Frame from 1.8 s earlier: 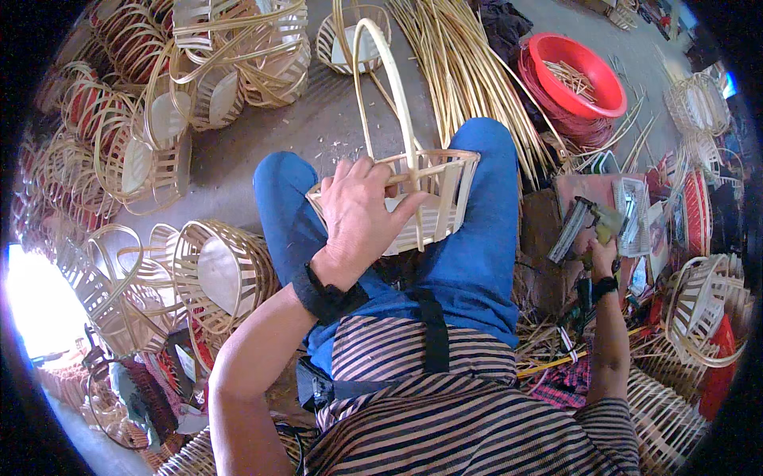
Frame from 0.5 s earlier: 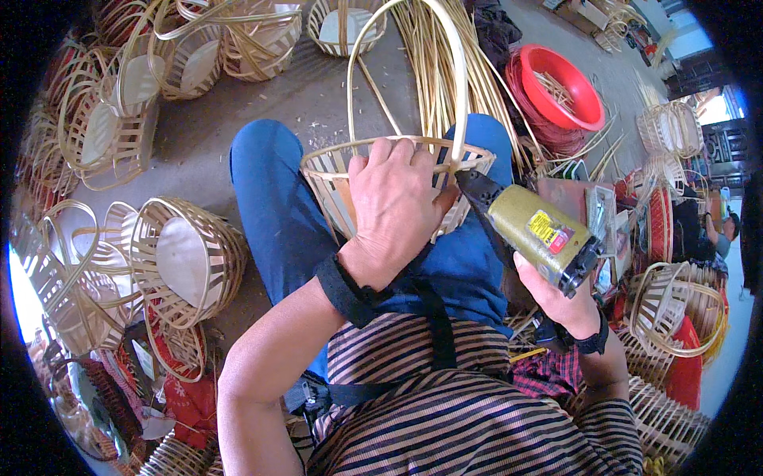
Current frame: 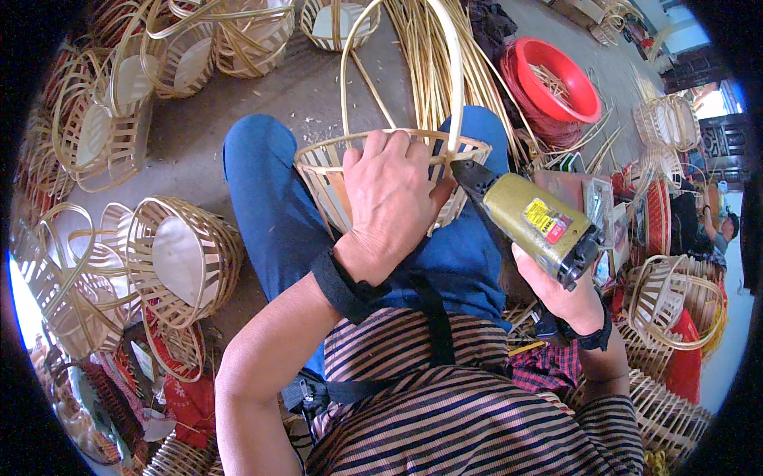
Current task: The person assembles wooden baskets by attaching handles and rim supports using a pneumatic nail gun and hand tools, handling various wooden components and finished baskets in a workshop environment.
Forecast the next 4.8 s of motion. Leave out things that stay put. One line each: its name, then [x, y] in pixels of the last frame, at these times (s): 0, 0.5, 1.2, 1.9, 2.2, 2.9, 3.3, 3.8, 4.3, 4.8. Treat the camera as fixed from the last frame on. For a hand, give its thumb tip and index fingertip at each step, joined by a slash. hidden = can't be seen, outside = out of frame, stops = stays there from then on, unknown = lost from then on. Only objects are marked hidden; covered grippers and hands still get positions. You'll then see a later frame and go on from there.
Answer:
wooden basket with handle: [393, 178] [397, 178] [330, 171] [327, 164] [350, 167] [355, 166] [298, 201] [265, 233] [275, 225] [309, 196]
nail gun with silver magazine: [531, 220] [561, 199] [536, 214] [559, 217] stops
left hand: [454, 172]/[430, 153] [415, 170]/[396, 138] [260, 104]/[268, 103] [170, 170]/[190, 168] [261, 102]/[278, 113] [323, 73]/[333, 91] [200, 135]/[222, 149] [134, 188]/[160, 198] [138, 181]/[163, 190] [193, 161]/[201, 178]
right hand: [521, 253]/[523, 230] [561, 199]/[557, 187] [557, 215]/[562, 215] [513, 124]/[493, 129] [506, 129]/[486, 136] [521, 141]/[507, 144] [456, 198]/[454, 198] [431, 195]/[436, 188] [431, 208]/[437, 212] [468, 162]/[459, 169]

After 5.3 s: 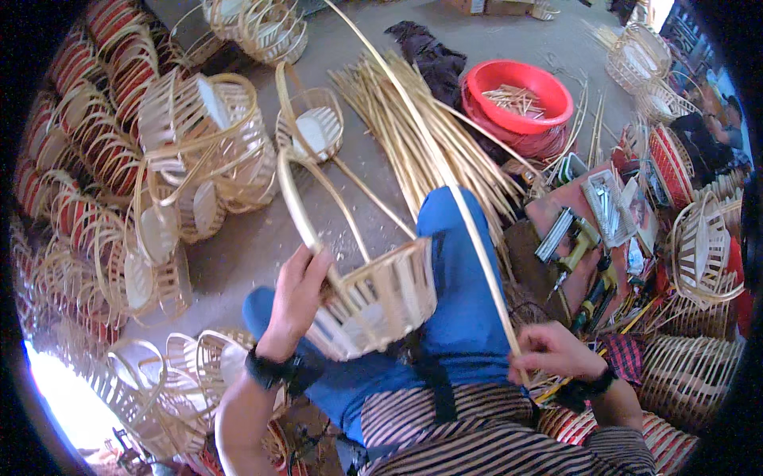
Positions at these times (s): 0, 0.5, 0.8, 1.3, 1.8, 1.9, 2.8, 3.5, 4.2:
wooden basket with handle: [370, 297] [368, 276] [368, 276] [380, 267] [383, 272] [388, 271] [404, 268] [401, 271] [370, 277]
nail gun with black magazine: [600, 286] [600, 286] [600, 286] [600, 286] [611, 263] [622, 263] [493, 321] [498, 308] [536, 274]
long bamboo strip: [436, 161] [322, 192] [328, 198] [276, 156] [355, 185] [357, 185] [398, 175] [391, 179] [281, 232]
left hand: [327, 243]/[331, 255] [358, 212]/[365, 213] [355, 208]/[357, 198] [371, 292]/[356, 211] [399, 274]/[375, 185] [402, 271]/[380, 183] [417, 251]/[399, 158] [417, 253]/[397, 163] [304, 292]/[302, 254]
right hand: [520, 351]/[524, 351] [415, 331]/[418, 334] [396, 339]/[402, 345] [498, 277]/[506, 276] [600, 267]/[610, 268] [610, 259]/[616, 261] [504, 338]/[492, 319] [507, 327]/[501, 298] [539, 284]/[523, 259]

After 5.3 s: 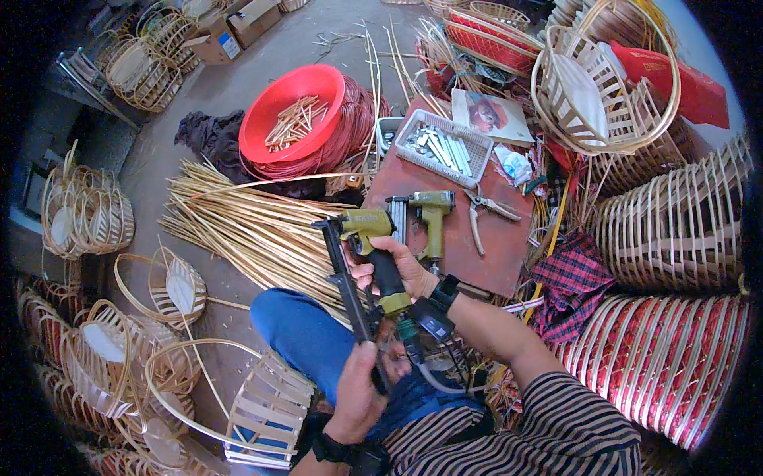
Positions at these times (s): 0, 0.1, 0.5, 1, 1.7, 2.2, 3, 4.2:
nail gun with black magazine: [370, 256] [372, 257] [369, 242] [389, 257] [389, 258] [385, 258] [331, 322] [362, 379]
long bamboo strip: [197, 351] [197, 351] [197, 351] [197, 351] [197, 351] [197, 351] [197, 351] [224, 345]
left hand: [373, 329]/[396, 320] [383, 327]/[402, 321] [404, 314]/[408, 304] [437, 332]/[432, 321] [445, 313]/[440, 311] [445, 302]/[438, 294] [411, 346]/[322, 311] [259, 391]/[259, 396]
right hand: [383, 227]/[353, 238] [380, 237]/[359, 249] [460, 159]/[467, 156] [469, 152]/[475, 150] [420, 209]/[419, 192] [429, 211]/[436, 211] [336, 245]/[340, 272] [419, 350]/[396, 332]

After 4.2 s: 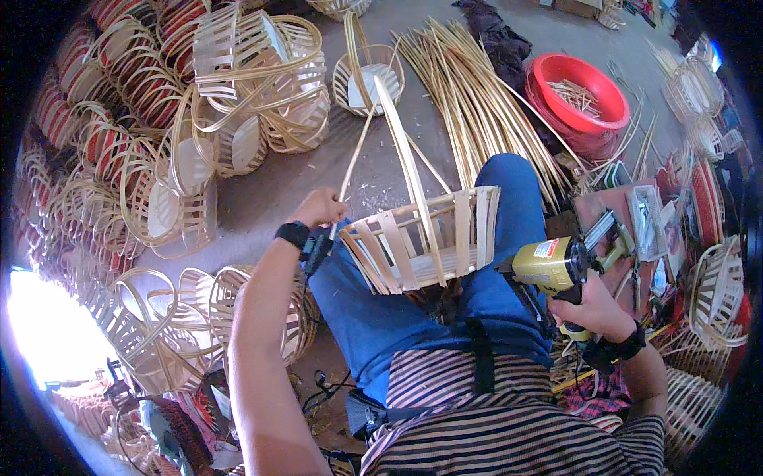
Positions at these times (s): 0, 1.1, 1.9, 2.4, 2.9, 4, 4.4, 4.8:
wooden basket with handle: [421, 238] [440, 220] [443, 221] [445, 223] [449, 222] [446, 221] [428, 235] [436, 243]
nail gun with black magazine: [548, 269] [522, 278] [506, 286] [502, 295] [528, 298] [521, 285] [545, 251] [532, 225]
long bamboo strip: [361, 140] [411, 138] [426, 139] [429, 140] [443, 143] [447, 140] [434, 120] [439, 106]
left hand: [350, 199]/[341, 203] [438, 172]/[428, 162] [442, 173]/[425, 146] [448, 229]/[469, 151] [453, 233]/[466, 133] [458, 228]/[467, 128] [442, 112]/[441, 108] [452, 106]/[475, 133]
right hand: [556, 296]/[551, 269] [533, 307]/[526, 277] [514, 312]/[505, 276] [503, 306]/[500, 252] [531, 318]/[523, 274] [521, 318]/[517, 294] [544, 288]/[540, 259] [534, 261]/[530, 226]

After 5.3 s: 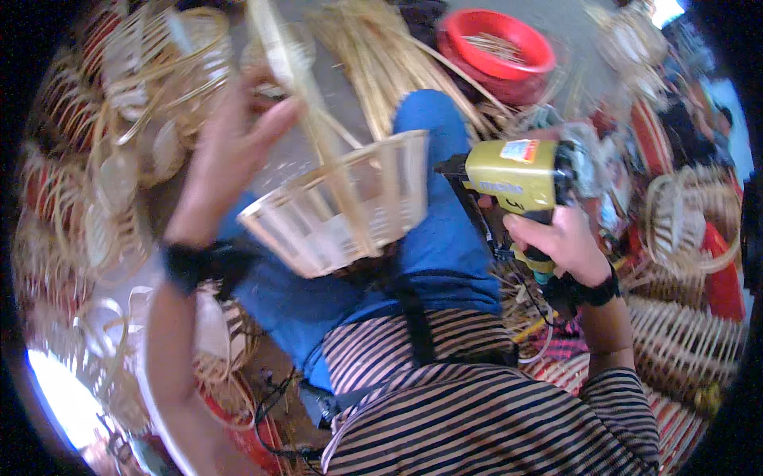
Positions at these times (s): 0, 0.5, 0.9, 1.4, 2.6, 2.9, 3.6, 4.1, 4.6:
wooden basket with handle: [337, 205] [301, 212] [339, 142] [359, 99] [397, 78] [377, 76] [392, 169] [392, 176] [381, 176]
nail gun with silver magazine: [550, 182] [550, 182] [547, 182] [560, 162] [447, 124] [564, 100] [542, 190] [579, 172] [579, 172]
nail gun with black magazine: [515, 181] [574, 236] hidden hidden [631, 236] stops
long bamboo strip: [286, 77] [172, 93] [174, 90] [133, 155] [158, 193] [172, 129] outside outside [242, 62]
left hand: [297, 89]/[287, 59] [203, 58]/[211, 43] [201, 75]/[219, 47] [216, 68]/[244, 21] [283, 79]/[263, 74] [270, 58]/[246, 56] [396, 48]/[389, 40] [402, 28]/[386, 4] [274, 58]/[258, 45]
right hand: [516, 212]/[505, 177] [571, 250]/[590, 235] [555, 193]/[571, 187] [547, 159]/[553, 157] [390, 170]/[378, 132] [470, 141]/[452, 122] [545, 163]/[552, 158] [408, 55]/[409, 62] [403, 65]/[416, 76]

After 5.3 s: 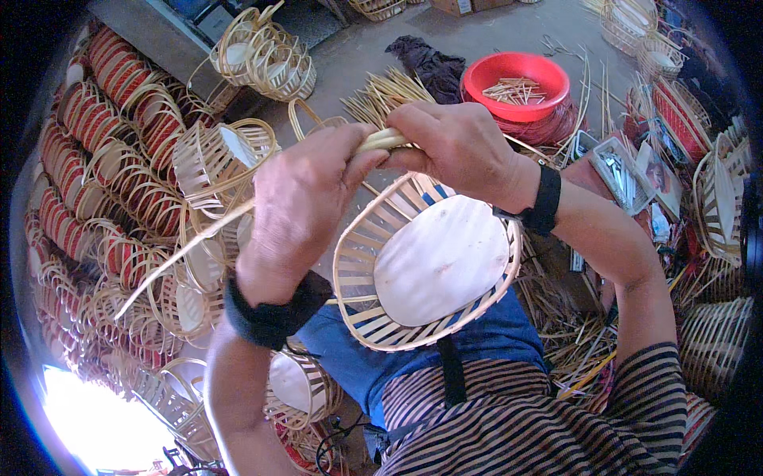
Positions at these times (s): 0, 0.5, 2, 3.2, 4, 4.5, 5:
wooden basket with handle: [427, 262] [411, 258] [389, 277] [383, 281] [364, 293] [364, 296] [353, 315]
nail gun with silver magazine: [599, 208] [599, 208] [565, 197] [440, 200] [368, 269] [354, 276] [346, 291]
long bamboo strip: [352, 149] [311, 135] [331, 191] [331, 193] [305, 214] [306, 216] [272, 199]
left hand: [381, 144]/[373, 126] [284, 162]/[282, 125] [331, 198]/[330, 175] [335, 197]/[333, 167] [304, 222]/[294, 194] [308, 221]/[299, 196] [272, 204]/[267, 178]
right hand: [400, 155]/[407, 117] [406, 99]/[437, 88] [561, 204]/[562, 203] [473, 211]/[465, 193] [434, 271]/[428, 256] [429, 278]/[420, 265] [403, 269]/[398, 259]

